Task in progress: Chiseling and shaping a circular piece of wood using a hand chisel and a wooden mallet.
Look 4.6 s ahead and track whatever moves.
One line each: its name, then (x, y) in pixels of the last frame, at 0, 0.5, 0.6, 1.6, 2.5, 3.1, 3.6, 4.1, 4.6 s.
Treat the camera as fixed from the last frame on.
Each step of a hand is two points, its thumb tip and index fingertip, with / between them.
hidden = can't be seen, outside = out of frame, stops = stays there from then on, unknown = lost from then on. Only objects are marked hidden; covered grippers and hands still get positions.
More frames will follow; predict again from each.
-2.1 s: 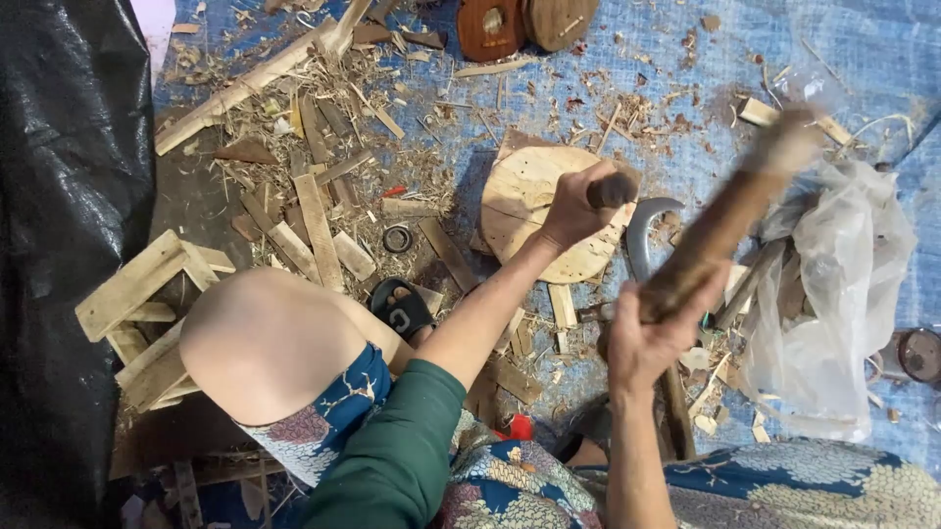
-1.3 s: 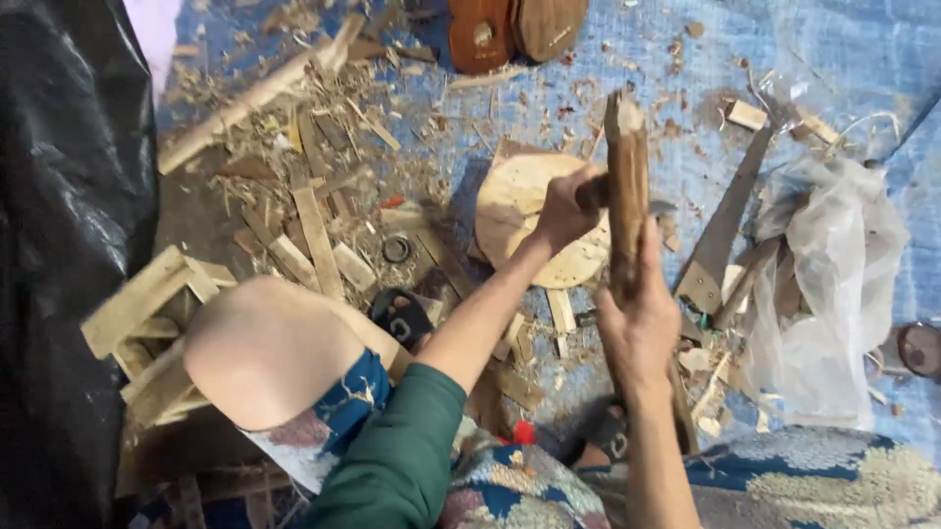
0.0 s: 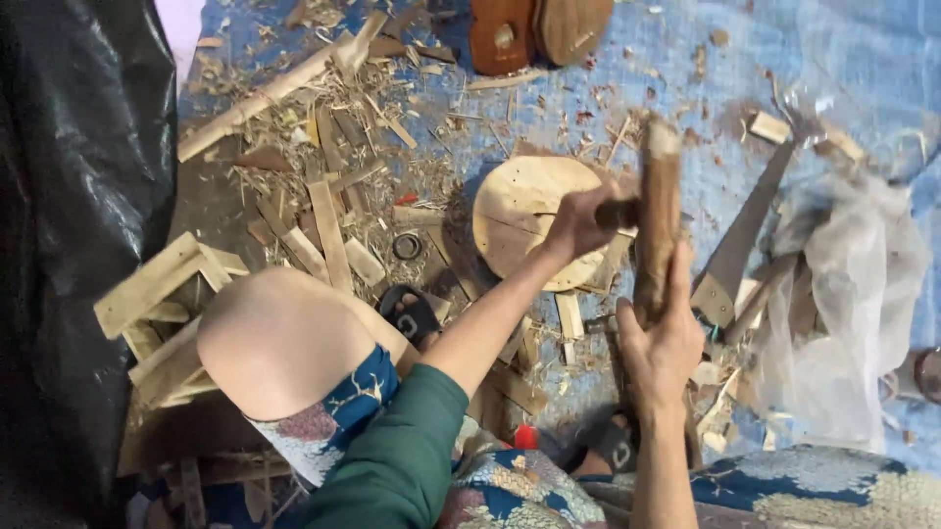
wood-handled hand chisel: (594, 216) (587, 272) (589, 268) (606, 247) (578, 181) (582, 197) (575, 196) (607, 234) (597, 249)
wooden club mallet: (656, 247) (706, 250) (708, 250) (701, 250) (693, 197) (666, 209) (650, 232) (590, 271) (584, 267)
round pale wooden disc: (543, 223) (543, 223) (543, 223) (543, 223) (543, 223) (543, 223) (543, 223) (543, 223) (542, 197)
left hand: (620, 217)/(618, 209) (619, 280)/(610, 285) (625, 272)/(614, 279) (646, 248)/(643, 247) (605, 179)/(603, 158) (604, 195)/(600, 192) (600, 191)/(597, 188) (635, 220)/(634, 231) (627, 247)/(625, 251)
right hand: (622, 306)/(686, 246) (642, 289)/(735, 256) (641, 286)/(736, 256) (646, 295)/(723, 263) (651, 271)/(724, 212) (632, 281)/(687, 212) (619, 270)/(660, 213) (567, 299)/(606, 261) (570, 301)/(591, 278)

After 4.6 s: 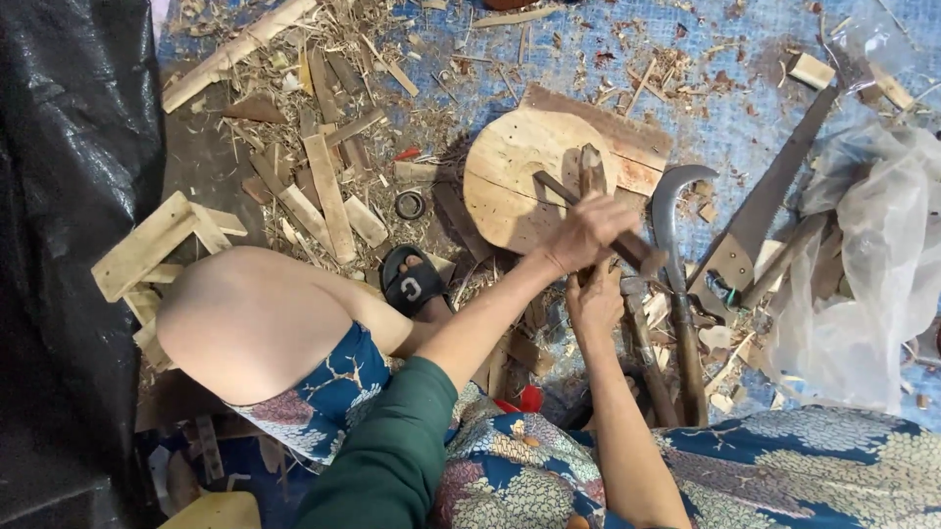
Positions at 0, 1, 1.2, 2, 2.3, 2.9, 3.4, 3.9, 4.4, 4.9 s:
wood-handled hand chisel: (606, 226) (505, 162) (509, 133) (567, 141) (539, 135) (570, 142) (576, 145) (633, 166) (648, 184) (648, 187)
wooden club mallet: (591, 242) (609, 243) (611, 243) (612, 245) (613, 244) (612, 244) (613, 243) (683, 232) (787, 246) (791, 312)
round pale wooden disc: (538, 182) (555, 194) (565, 192) (563, 194) (564, 195) (561, 194) (562, 194) (548, 193) stops
left hand: (639, 224)/(636, 229) (521, 118)/(510, 124) (533, 106)/(525, 107) (605, 135)/(594, 106) (575, 116)/(568, 114) (613, 129)/(603, 120) (618, 130)/(604, 133) (680, 159)/(673, 150) (689, 180)/(691, 168) (696, 177)/(684, 179)
right hand: (575, 278)/(598, 254) (582, 267)/(631, 232) (583, 273)/(636, 235) (583, 272)/(640, 233) (583, 272)/(641, 235) (582, 271)/(639, 233) (583, 271)/(641, 235) (622, 263)/(695, 219) (691, 284)/(820, 267) (703, 297)/(822, 334)

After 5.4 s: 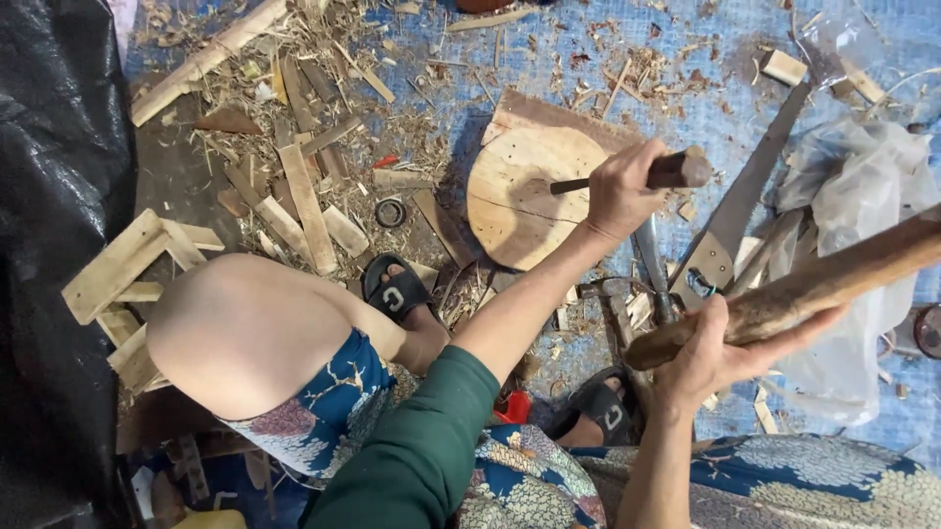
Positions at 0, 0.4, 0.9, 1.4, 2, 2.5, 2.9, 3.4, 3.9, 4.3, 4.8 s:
wood-handled hand chisel: (634, 176) (633, 167) (629, 177) (635, 177) (637, 178) (654, 199) (604, 180) (454, 180) (479, 206) (480, 200) (489, 232)
wooden club mallet: (794, 294) (716, 220) (824, 293) (768, 263) (688, 240) (598, 256) (600, 257) (610, 251) (634, 237) (641, 248) (648, 260)
round pale wooden disc: (540, 197) (540, 197) (540, 197) (540, 197) (540, 197) (540, 197) (547, 209) (555, 211) (559, 191) (566, 183) (575, 215)
left hand: (670, 157)/(664, 158) (667, 169)/(667, 145) (674, 153)/(655, 159) (672, 157)/(660, 170) (670, 170)/(667, 165) (688, 198)/(700, 180) (652, 179)/(650, 163) (456, 141)/(447, 149) (492, 170)/(480, 177) (496, 169)/(486, 175) (505, 207)/(500, 211)
right hand: (716, 311)/(845, 311) (655, 269)/(752, 218) (768, 282)/(940, 287) (735, 260)/(787, 201) (643, 270)/(715, 226) (572, 278)/(601, 254) (577, 282)/(615, 238) (577, 279)/(634, 238) (598, 256)/(665, 221) (605, 264)/(669, 240) (621, 267)/(681, 249)

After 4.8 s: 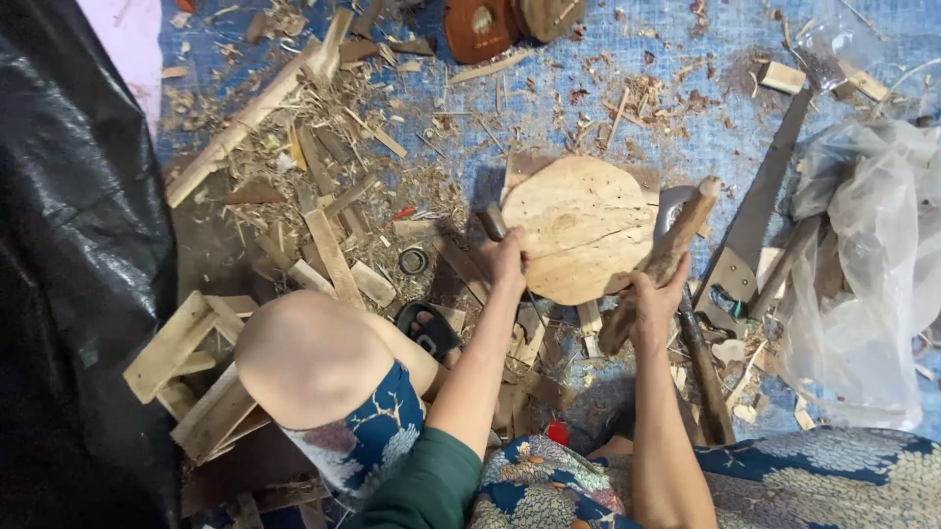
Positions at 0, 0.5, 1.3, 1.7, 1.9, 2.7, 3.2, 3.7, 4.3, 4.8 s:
wood-handled hand chisel: (506, 254) (507, 260) (484, 190) (599, 239) (604, 276) (615, 253) (608, 224) (597, 197) (599, 194) (600, 203)
wooden club mallet: (660, 263) (652, 253) (626, 256) (603, 271) (604, 258) (608, 269) (612, 278) (648, 240) (663, 240) (661, 244)
round pale wooden disc: (578, 229) (577, 216) (565, 211) (554, 209) (549, 216) stops
left hand: (518, 230)/(513, 234) (518, 231)/(512, 230) (536, 195)/(520, 182) (634, 236)/(631, 228) (657, 291)/(650, 282) (661, 262)/(653, 261) (649, 228)/(640, 224) (634, 192)/(630, 174) (642, 192)/(631, 188) (639, 199)/(626, 197)
right hand: (634, 273)/(691, 250) (621, 269)/(682, 241) (593, 276)/(628, 253) (582, 289)/(601, 280) (582, 294)/(595, 291) (574, 293)/(596, 289) (587, 294)/(644, 257) (625, 297)/(674, 243) (624, 298)/(703, 244) (636, 297)/(682, 240)

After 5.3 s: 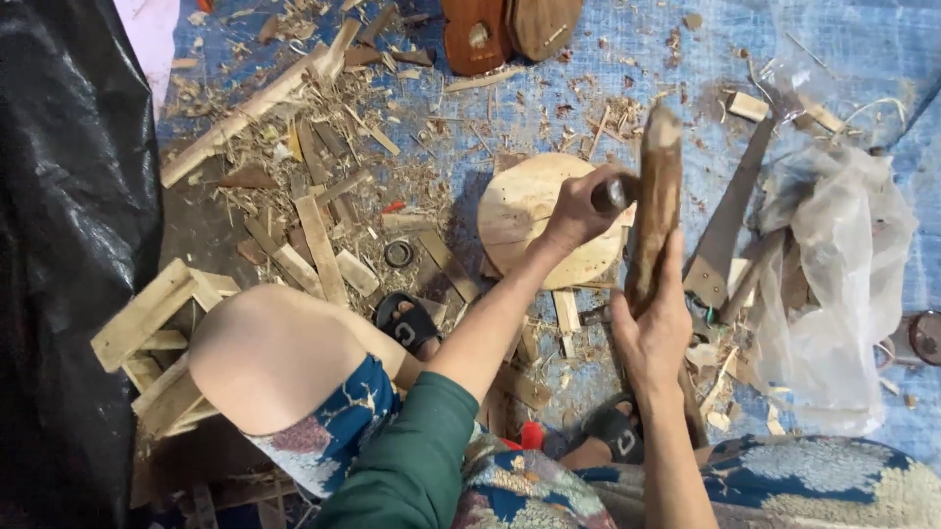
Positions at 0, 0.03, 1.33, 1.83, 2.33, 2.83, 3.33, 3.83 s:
wood-handled hand chisel: (595, 201) (594, 205) (595, 203) (602, 217) (603, 274) (599, 256) stops
wooden club mallet: (651, 235) (652, 245) (732, 232) (702, 261) (597, 276) (626, 289) (685, 314) (647, 301)
left hand: (625, 207)/(627, 190) (625, 206)/(629, 184) (635, 201)/(622, 196) (629, 218)/(626, 211) (639, 280)/(632, 282) (636, 254)/(620, 260) (627, 253)/(623, 250) (628, 252)/(621, 252)
right hand: (620, 296)/(674, 244) (619, 298)/(679, 242) (643, 281)/(721, 257) (642, 281)/(737, 259) (582, 304)/(584, 314) (592, 299)/(657, 276) (615, 330)/(710, 327) (592, 338)/(666, 310)

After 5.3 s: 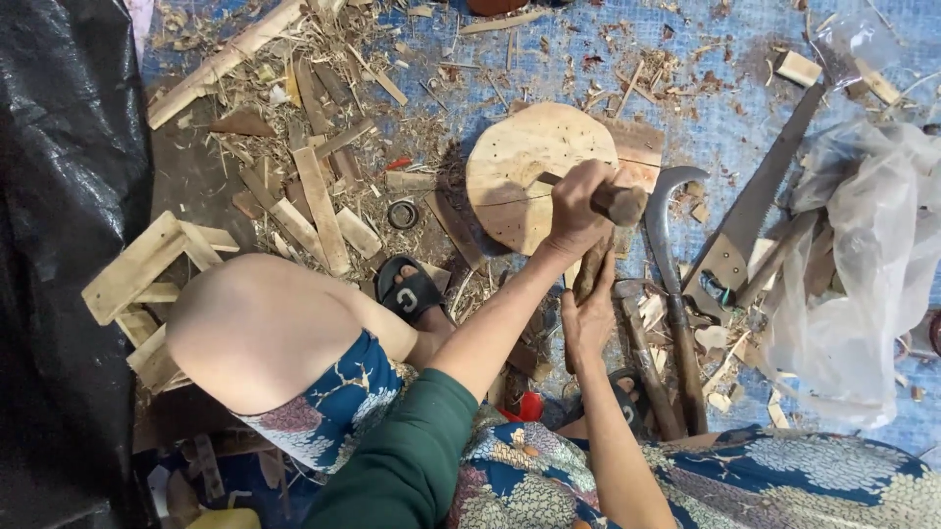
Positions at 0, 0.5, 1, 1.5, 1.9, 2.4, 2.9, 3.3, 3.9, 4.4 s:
wood-handled hand chisel: (594, 193) (602, 229) (611, 232) (623, 220) (606, 208) (476, 209) (495, 210) (492, 213) (567, 169) (634, 228)
wooden club mallet: (590, 272) (589, 273) (591, 270) (590, 269) (590, 273) (621, 267) (655, 270) (639, 257) (640, 273) (636, 281)
round pale wooden disc: (541, 178) (541, 178) (541, 178) (541, 178) (541, 178) (546, 178) (575, 189) (574, 188) (563, 191) (563, 191)
left hand: (639, 173)/(619, 185) (654, 237)/(637, 217) (661, 235)/(664, 223) (660, 238)/(685, 198) (646, 203)/(649, 198) (476, 167)/(466, 168) (511, 170)/(502, 159) (507, 174)/(499, 167) (608, 157)/(598, 147) (675, 250)/(689, 239)
right hand: (569, 295)/(613, 255) (563, 286)/(607, 271) (559, 286)/(604, 262) (558, 285)/(606, 257) (559, 285)/(611, 256) (586, 278)/(648, 252) (627, 273)/(653, 268) (612, 264)/(632, 256) (617, 275)/(640, 272) (620, 273)/(638, 272)

